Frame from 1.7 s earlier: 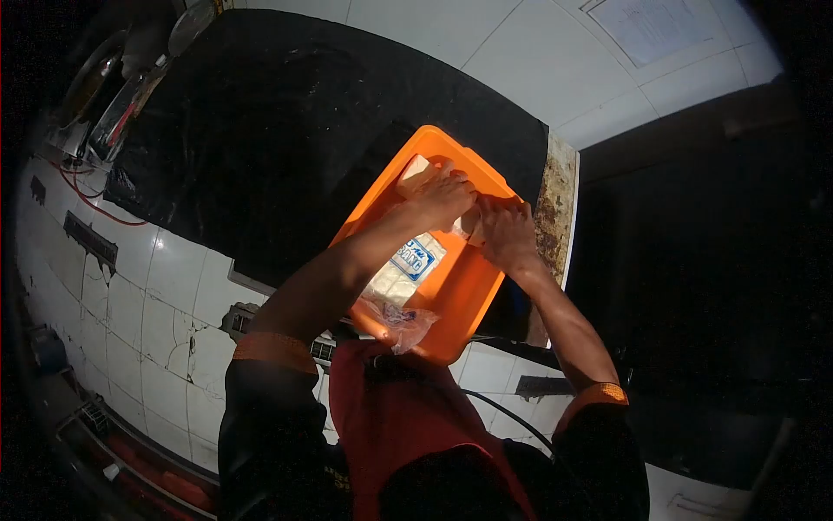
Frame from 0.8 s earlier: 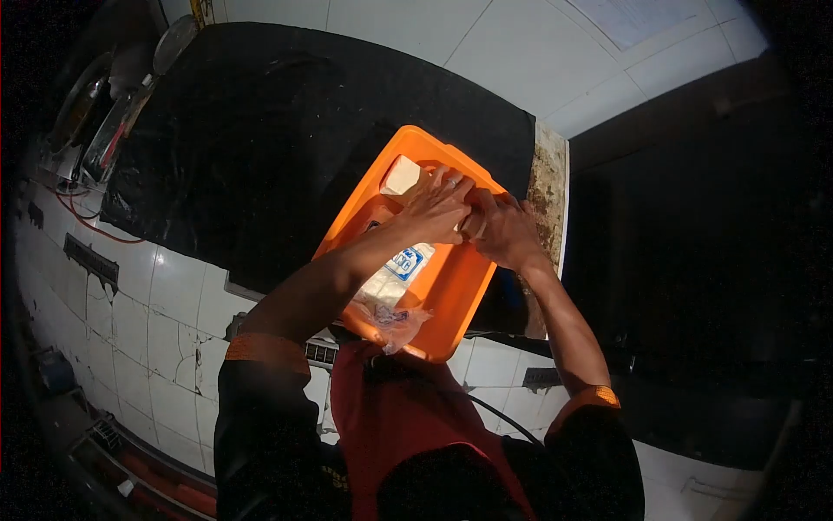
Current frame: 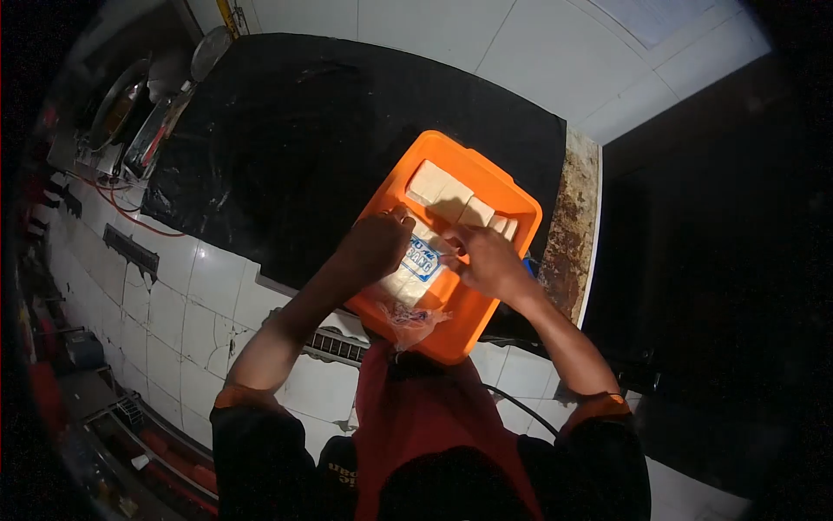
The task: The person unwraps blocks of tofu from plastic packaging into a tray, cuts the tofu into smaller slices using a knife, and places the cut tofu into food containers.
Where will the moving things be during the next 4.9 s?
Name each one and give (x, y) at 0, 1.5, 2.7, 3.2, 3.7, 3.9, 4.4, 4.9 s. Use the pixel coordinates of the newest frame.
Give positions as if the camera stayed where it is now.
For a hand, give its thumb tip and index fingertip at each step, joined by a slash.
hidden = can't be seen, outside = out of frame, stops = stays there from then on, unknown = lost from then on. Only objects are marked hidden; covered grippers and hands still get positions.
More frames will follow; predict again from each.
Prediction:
tofu block: (411, 270) (417, 250) (435, 280) (424, 308) (432, 289) (423, 252) (392, 202) (346, 194)
printed plastic tofu wrapper: (419, 260) (411, 258) (452, 321) (502, 257) (516, 264) (512, 273) (439, 281) (408, 250)
crumpled clear plastic wrapper: (411, 322) (411, 322) (411, 322) (411, 322) (411, 322) (411, 322) (432, 322) (418, 295)
left hand: (401, 252)/(401, 225) (392, 251)/(390, 244) (415, 319)/(416, 268) (407, 343)/(422, 293) (429, 312)/(441, 282) (427, 284)/(429, 261) (384, 200)/(384, 188) (303, 199)/(325, 188)
right hand: (447, 267)/(449, 236) (415, 271)/(432, 269) (491, 286)/(496, 286) (552, 229)/(553, 232) (551, 226)/(551, 233) (556, 235)/(556, 241) (454, 337)/(440, 323) (384, 304)/(362, 284)

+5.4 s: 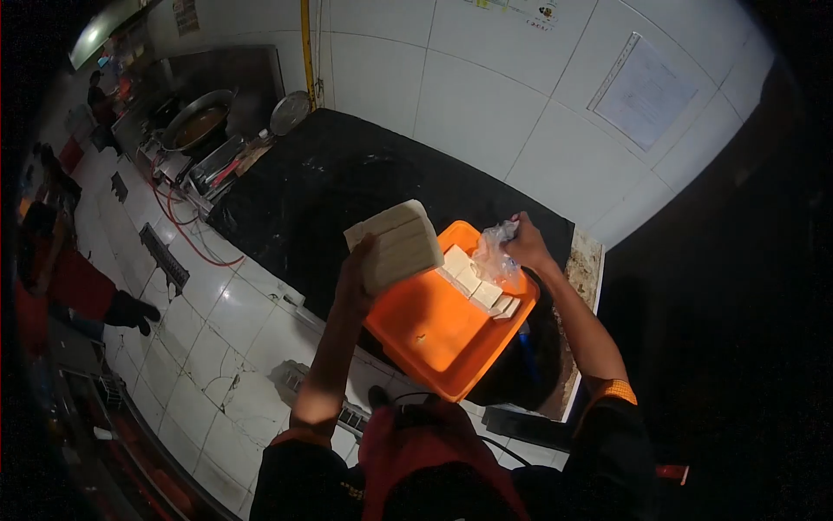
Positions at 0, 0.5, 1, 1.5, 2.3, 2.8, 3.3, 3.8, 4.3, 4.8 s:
tofu block: (396, 245) (405, 253) (419, 258) (421, 260) (451, 262) (445, 271) (445, 277) (447, 292) (439, 304) (430, 293)
blue-handled knife: (525, 336) (525, 336) (525, 336) (525, 336) (555, 322) (460, 319) (460, 320) (461, 334) (458, 329) (454, 324)
left hand: (369, 236)/(386, 235) (376, 247)/(389, 243) (394, 253)/(405, 250) (402, 259)/(409, 255) (435, 261)/(446, 251) (433, 271)/(442, 260) (433, 276)/(440, 266) (434, 288)/(449, 280) (430, 293)/(440, 287) (383, 261)/(433, 262)
right hand: (502, 246)/(507, 225) (488, 262)/(495, 237) (499, 264)/(516, 221) (544, 312)/(547, 312) (559, 344)/(562, 328) (481, 352)/(486, 333) (478, 352)/(485, 335) (482, 359)/(493, 358) (483, 346)/(489, 352) (478, 360)/(485, 348)

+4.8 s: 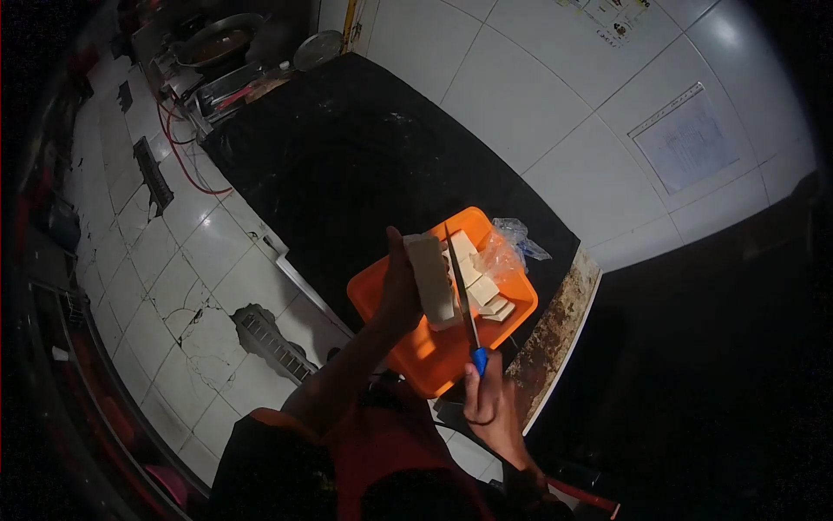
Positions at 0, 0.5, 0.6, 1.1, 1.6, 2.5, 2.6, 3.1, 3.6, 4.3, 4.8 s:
tofu block: (432, 280) (443, 267) (442, 269) (446, 272) (463, 282) (465, 283) (450, 268) (437, 206) (445, 210) (480, 244) (466, 275)
blue-handled knife: (474, 339) (468, 340) (467, 342) (468, 345) (473, 354) (469, 354) (468, 342) (459, 271) (459, 280) (554, 251) (529, 294)
left hand: (389, 234)/(443, 247) (398, 220)/(454, 239) (397, 220)/(454, 239) (399, 222)/(456, 241) (403, 233)/(470, 254) (405, 242)/(466, 249) (390, 226)/(456, 223) (390, 171)/(454, 168) (399, 167)/(462, 165) (432, 213)/(474, 216) (460, 281)/(465, 276)
right hand: (470, 368)/(479, 355) (460, 368)/(474, 352) (460, 369)/(474, 353) (460, 373)/(475, 359) (458, 373)/(474, 363) (457, 366)/(469, 354) (461, 363)/(469, 353) (455, 307)/(470, 290) (454, 314)/(467, 290) (487, 276)/(523, 270) (513, 319)/(524, 319)

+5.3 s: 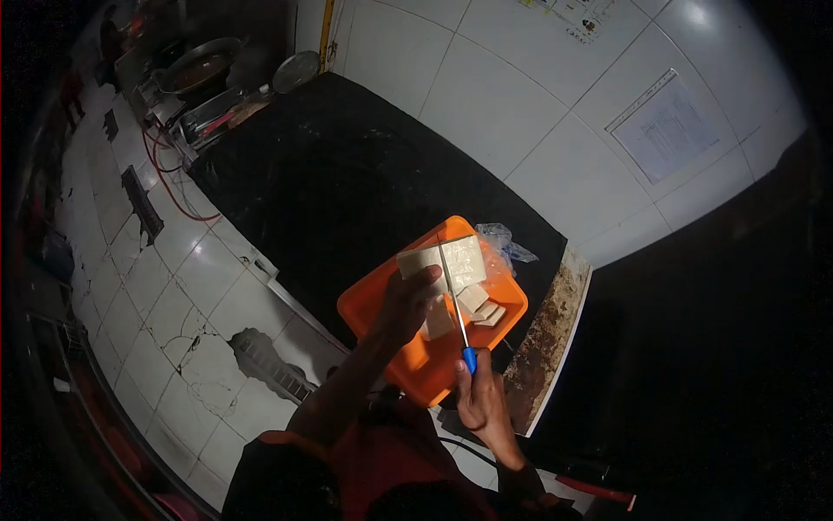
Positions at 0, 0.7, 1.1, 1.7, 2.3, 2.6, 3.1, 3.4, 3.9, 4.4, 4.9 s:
tofu block: (442, 266) (450, 271) (447, 267) (404, 248) (401, 251) (389, 246) (383, 255) (426, 284) (431, 295) (429, 289) (430, 286)
tofu half block: (437, 319) (437, 319) (437, 319) (437, 319) (437, 319) (422, 302) (387, 326) (411, 338) stops
blue-handled knife: (465, 339) (465, 343) (462, 343) (526, 338) (502, 347) (506, 357) stops
left hand: (432, 270)/(438, 275) (441, 275)/(453, 274) (444, 293)/(440, 264) (404, 263)/(406, 242) (381, 248)/(395, 245) (367, 246)/(382, 239) (363, 253)/(377, 251) (418, 277)/(423, 276) (426, 292)/(423, 290) (424, 281)/(416, 268) (429, 277)/(418, 260)
right hand: (461, 363)/(468, 361) (459, 362)/(471, 363) (458, 366)/(468, 364) (519, 363)/(530, 363) (505, 355)/(517, 351) (423, 320)/(450, 298) (393, 346)/(402, 301) (453, 297)/(449, 284) (440, 306)/(441, 305) (442, 311)/(439, 303) (441, 314)/(436, 304)

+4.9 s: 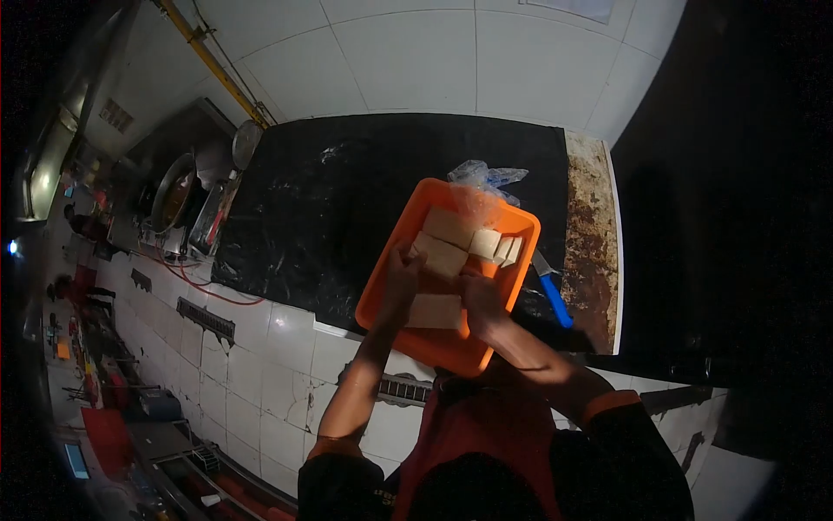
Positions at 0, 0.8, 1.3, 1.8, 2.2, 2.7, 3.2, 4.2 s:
left hand: (422, 253)/(411, 240) (443, 314)/(448, 301) (449, 330)/(434, 292) (434, 326)/(443, 292) (432, 324)/(443, 286) (432, 329)/(448, 292) (434, 329)/(452, 293) (436, 318)/(430, 301)
right hand: (459, 277)/(452, 270) (448, 233)/(433, 217) (458, 239)/(458, 240) (482, 244)/(484, 241) (491, 244)/(492, 241) (506, 240)/(504, 238) (426, 266)/(410, 257) (448, 275)/(448, 272)

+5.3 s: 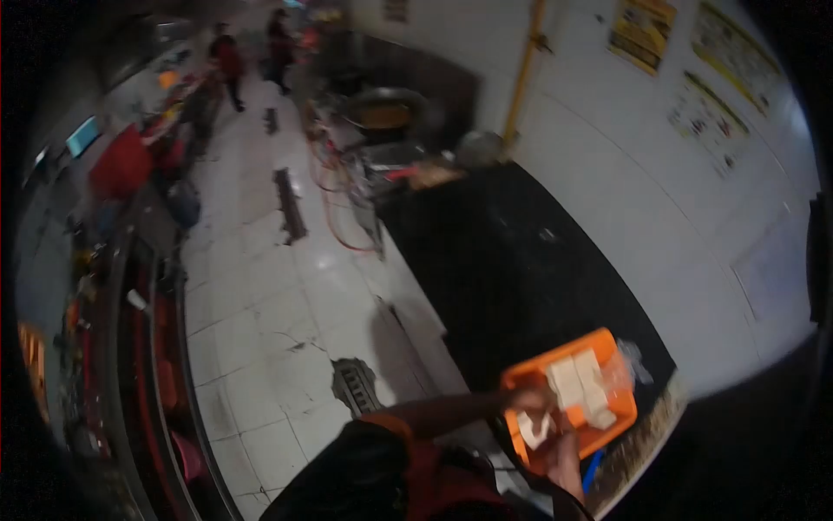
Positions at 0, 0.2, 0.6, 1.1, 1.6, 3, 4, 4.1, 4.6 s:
tofu half block: (532, 427) (544, 413) (568, 348) (551, 352) (591, 367) (594, 359) (620, 369) stops
blue-handled knife: (592, 469) (592, 469) (592, 469) (594, 464) (605, 459) (591, 424) stops
left hand: (534, 425)/(549, 406) (545, 424)/(555, 404) (567, 333)/(582, 345) (547, 323)/(574, 341) (585, 332)/(603, 355) (573, 317)/(598, 333) (605, 328)/(626, 341) (607, 331)/(627, 342) (606, 334)/(623, 328)
right hand: (562, 413)/(548, 409) (584, 417)/(580, 411) (608, 388)/(607, 383) (597, 462)/(604, 458) (604, 472)/(615, 463) (581, 446)/(590, 439) (574, 434)/(590, 421) (575, 435)/(593, 418) (580, 431)/(595, 418)

